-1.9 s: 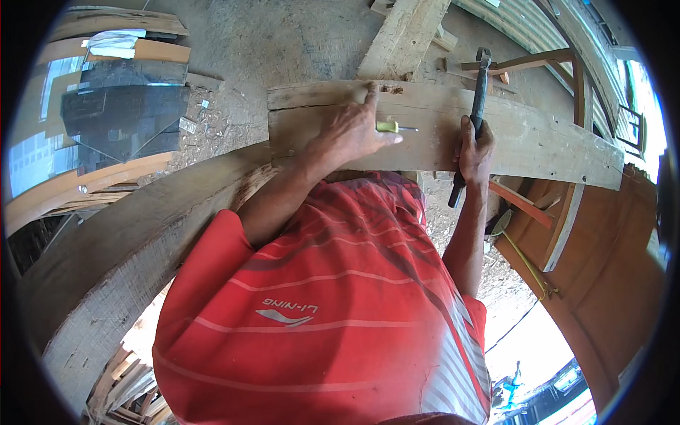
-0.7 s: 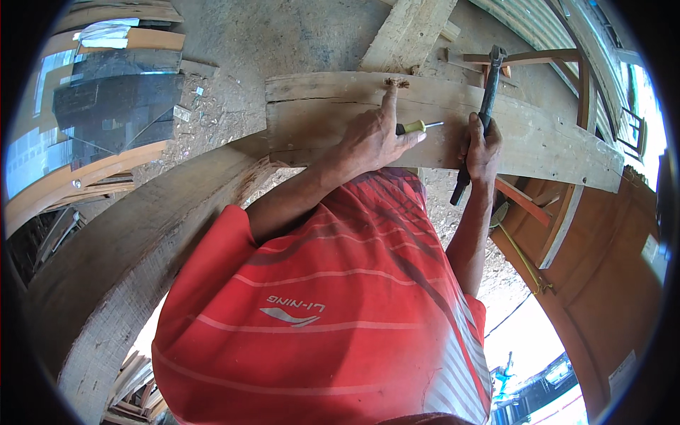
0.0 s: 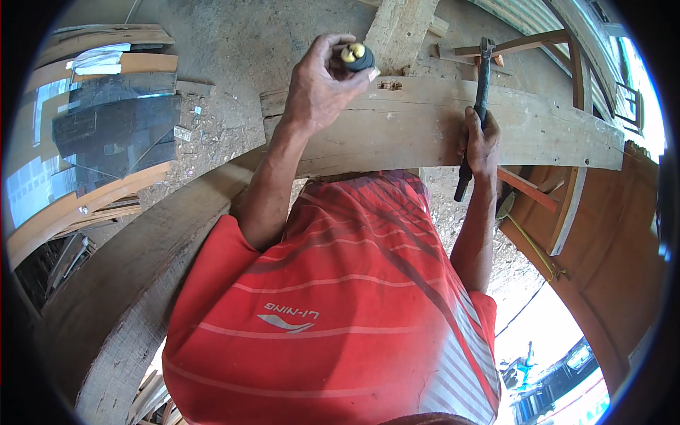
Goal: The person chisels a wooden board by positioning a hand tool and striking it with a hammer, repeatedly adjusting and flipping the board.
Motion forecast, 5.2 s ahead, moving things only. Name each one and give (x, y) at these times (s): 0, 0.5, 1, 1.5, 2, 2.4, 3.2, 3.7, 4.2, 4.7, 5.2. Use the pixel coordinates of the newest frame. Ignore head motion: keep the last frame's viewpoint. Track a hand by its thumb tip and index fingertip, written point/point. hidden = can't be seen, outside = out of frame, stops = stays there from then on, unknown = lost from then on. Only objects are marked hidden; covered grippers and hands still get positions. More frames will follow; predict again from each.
chisel with black and yellow-green handle: (357, 57) (366, 47) (376, 38) (392, 44) (389, 43) (395, 47) (395, 61) (394, 64) (388, 67) (379, 61) (381, 56)
claw hammer with black grip: (479, 110) (480, 111) (480, 112) (472, 101) (450, 92) (481, 77) (575, 107) (568, 110) (469, 113) (472, 117) (474, 119)
left hand: (367, 71)/(358, 48) (367, 43)/(368, 33) (388, 50)/(378, 38) (401, 67)/(387, 43) (395, 60)/(382, 37) (399, 69)/(390, 47) (393, 80)/(392, 60) (393, 83)/(393, 61) (391, 86)/(387, 66) (391, 36)/(391, 49) (392, 26)/(390, 34)
right hand: (470, 109)/(467, 124) (470, 108)/(469, 124) (472, 108)/(469, 125) (459, 108)/(462, 125) (437, 108)/(454, 114) (459, 99)/(476, 106) (565, 100)/(541, 102) (532, 121)/(527, 130) (451, 125)/(464, 135) (463, 111)/(458, 126) (466, 114)/(461, 130)

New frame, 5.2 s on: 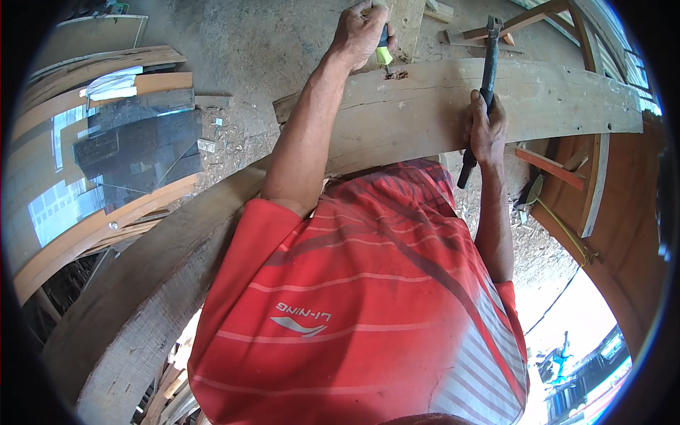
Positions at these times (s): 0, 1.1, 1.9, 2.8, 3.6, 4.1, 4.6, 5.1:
chisel with black and yellow-green handle: (381, 45) (357, 64) (362, 63) (381, 103) (354, 69) (382, 85) (398, 77) (401, 73)
claw hammer with black grip: (486, 96) (485, 96) (485, 97) (483, 94) (491, 100) (482, 127) (594, 216) (637, 283)
left hand: (387, 14)/(387, 21) (349, 37)/(345, 42) (363, 42)/(359, 44) (412, 100)/(399, 91) (374, 59)/(362, 56) (413, 86)/(402, 77) (422, 79)/(407, 74) (422, 75)/(408, 72)
right hand: (476, 92)/(474, 109) (474, 91)/(474, 109) (473, 93)/(473, 107) (470, 93)/(471, 107) (468, 114)/(477, 116) (460, 152)/(477, 139) (525, 180)/(524, 173) (594, 223)/(585, 204)

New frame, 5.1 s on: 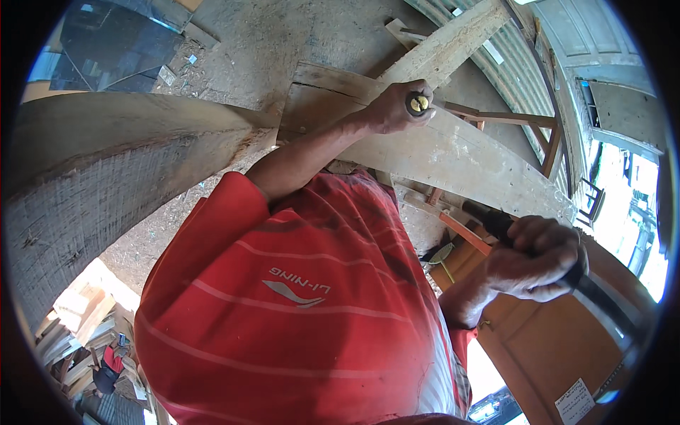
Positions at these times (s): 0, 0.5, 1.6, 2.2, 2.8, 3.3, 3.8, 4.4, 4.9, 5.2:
chisel with black and yellow-green handle: (418, 104) (410, 101) (377, 111) (392, 74) (413, 80) (412, 89) (424, 85) (421, 92) (418, 88) (416, 85)
claw hammer with black grip: (579, 278) (473, 148) (480, 157) (479, 157) (480, 155) (445, 146) (463, 144) (446, 144) (442, 145) (475, 144)
left hand: (433, 115)/(424, 106) (432, 122)/(426, 110) (386, 129)/(388, 103) (400, 86)/(398, 67) (420, 97)/(417, 78) (427, 102)/(428, 79) (424, 99)/(421, 78) (427, 103)/(425, 79) (428, 103)/(428, 81) (429, 95)/(417, 83)
right hand: (551, 242)/(545, 232) (459, 149)/(461, 159) (474, 150)/(466, 159) (475, 149)/(467, 157) (473, 148)/(466, 157) (446, 158)/(455, 163) (464, 165)/(467, 168) (450, 165)/(460, 167) (449, 160)/(457, 162) (459, 146)/(463, 157)

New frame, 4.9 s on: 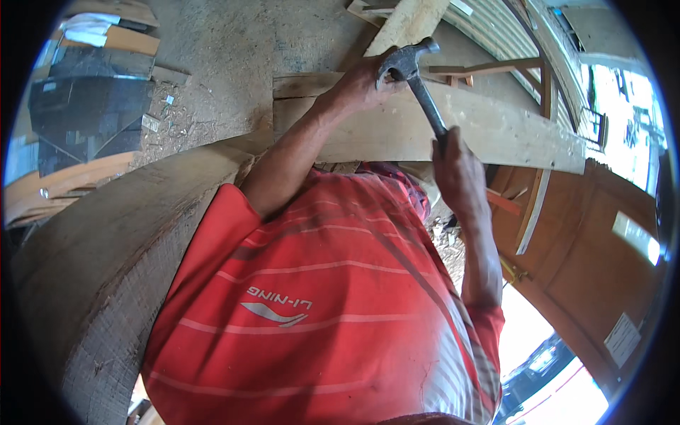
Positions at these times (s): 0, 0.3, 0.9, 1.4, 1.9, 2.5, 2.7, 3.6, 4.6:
chisel with black and yellow-green handle: (395, 70) (393, 68) (364, 73) (369, 57) (378, 54) (381, 57) (382, 49) (401, 65) (407, 75)
claw hammer with black grip: (436, 122) (468, 109) (458, 116) (458, 117) (457, 116) (458, 116) (458, 116) (457, 117) (444, 129)
left hand: (409, 82)/(403, 59) (408, 75)/(393, 65) (359, 63)/(356, 54) (371, 56)/(371, 37) (387, 61)/(383, 41) (390, 61)/(388, 43) (396, 52)/(391, 37) (411, 78)/(412, 64) (418, 88)/(413, 73)
right hand: (447, 135)/(455, 134) (453, 116)/(460, 126) (447, 111)/(446, 123) (450, 111)/(447, 121) (448, 111)/(445, 120) (449, 110)/(445, 121) (450, 110)/(447, 121) (449, 112)/(446, 123) (446, 147)/(455, 150)

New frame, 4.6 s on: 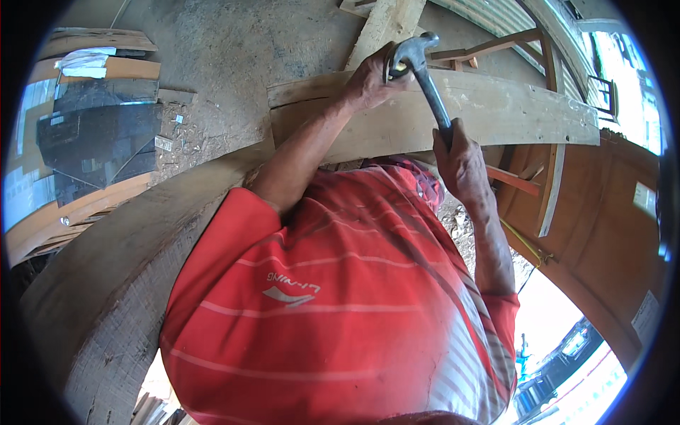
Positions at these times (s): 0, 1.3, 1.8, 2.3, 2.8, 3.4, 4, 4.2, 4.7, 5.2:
chisel with black and yellow-green handle: (397, 67) (383, 47) (381, 46) (383, 46) (372, 44) (378, 76) (382, 76) (388, 73) (389, 74) (383, 72)
claw hammer with black grip: (441, 117) (465, 109) (464, 109) (464, 112) (461, 111) (462, 110) (460, 109) (470, 115) (470, 115) (464, 112)
left hand: (411, 79)/(404, 63) (398, 52)/(398, 46) (396, 39)/(394, 36) (399, 35)/(395, 36) (395, 36)/(388, 35) (377, 82)/(371, 75) (378, 79)/(374, 70) stops
right hand: (445, 135)/(455, 137) (455, 103)/(452, 116) (454, 102)/(451, 116) (455, 104)/(451, 117) (454, 103)/(451, 117) (454, 103)/(450, 116) (454, 100)/(449, 113) (458, 107)/(450, 119) (461, 108)/(456, 119) (455, 106)/(449, 116)

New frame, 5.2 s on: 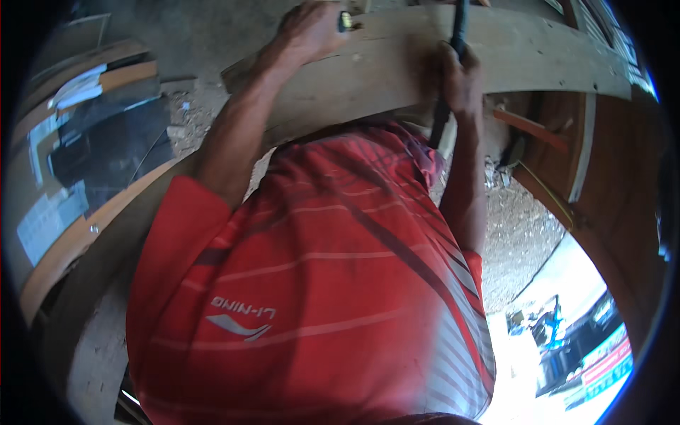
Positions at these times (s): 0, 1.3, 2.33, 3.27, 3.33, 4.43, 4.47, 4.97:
chisel with black and yellow-green handle: (344, 21) (344, 18) hidden (242, 36) (235, 47) (220, 33) (220, 29) hidden
claw hammer with black grip: (457, 51) (454, 50) (453, 49) (458, 49) (456, 47) (454, 89) (455, 84) (449, 55)
left hand: (345, 28)/(338, 21) (343, 28)/(334, 21) (336, 1)/outside (260, 35)/(241, 31) (255, 46)/(233, 41) (236, 29)/(217, 37) (236, 25)/(218, 33) (242, 5)/(227, 9)
right hand: (444, 46)/(440, 59) (441, 41)/(439, 58) (441, 42)/(439, 58) (443, 44)/(443, 62) (441, 44)/(442, 61) (445, 92)/(449, 108) (445, 88)/(449, 104) (439, 60)/(444, 73)

